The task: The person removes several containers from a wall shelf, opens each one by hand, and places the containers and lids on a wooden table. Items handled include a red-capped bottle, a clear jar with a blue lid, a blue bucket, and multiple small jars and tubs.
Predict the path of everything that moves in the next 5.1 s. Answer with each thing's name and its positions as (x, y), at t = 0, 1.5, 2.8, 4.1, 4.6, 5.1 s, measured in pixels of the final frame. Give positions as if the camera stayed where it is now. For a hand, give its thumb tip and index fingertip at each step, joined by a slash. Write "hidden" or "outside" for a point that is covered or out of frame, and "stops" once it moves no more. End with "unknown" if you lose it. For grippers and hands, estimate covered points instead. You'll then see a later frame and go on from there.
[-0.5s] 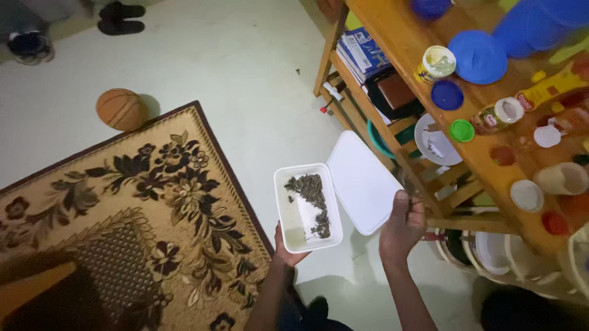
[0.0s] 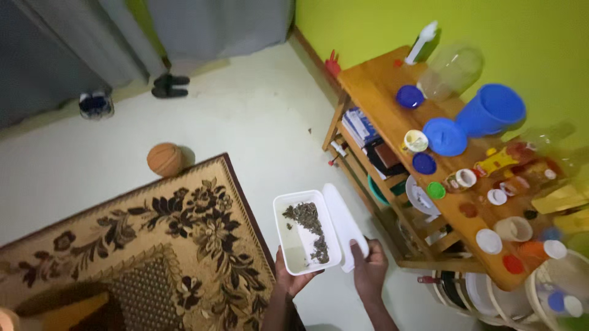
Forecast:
white rectangular tub with dark contents: (306, 232) (363, 85) (356, 81) (352, 75) stops
white rectangular lid: (346, 226) (384, 87) (371, 92) (357, 96) stops
left hand: (278, 245)/(309, 237) (350, 94)/(347, 84) (350, 84)/(345, 77) (347, 155)/(339, 154) (359, 187)/(354, 182) (371, 252)/(367, 243)
right hand: (354, 243)/(356, 247) (386, 80)/(392, 89) (379, 98)/(378, 103) (361, 149)/(358, 149) (365, 186)/(362, 187) (378, 254)/(373, 254)

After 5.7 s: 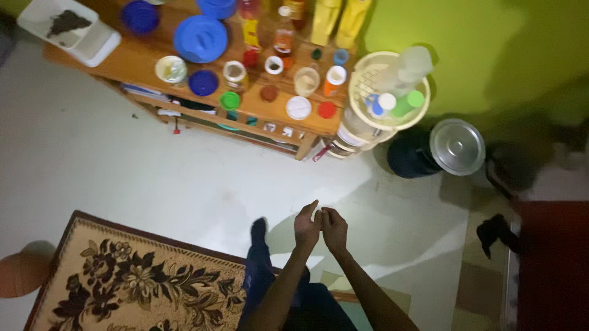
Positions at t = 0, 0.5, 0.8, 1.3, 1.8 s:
left hand: (320, 209)/(316, 201) (347, 197)/(347, 184) (343, 181)/(343, 168) (345, 157)/(345, 145) (348, 133)/(347, 124)
right hand: (323, 212)/(322, 209) (350, 200)/(347, 199) (346, 185)/(345, 184) (348, 161)/(351, 156) (353, 138)/(367, 130)

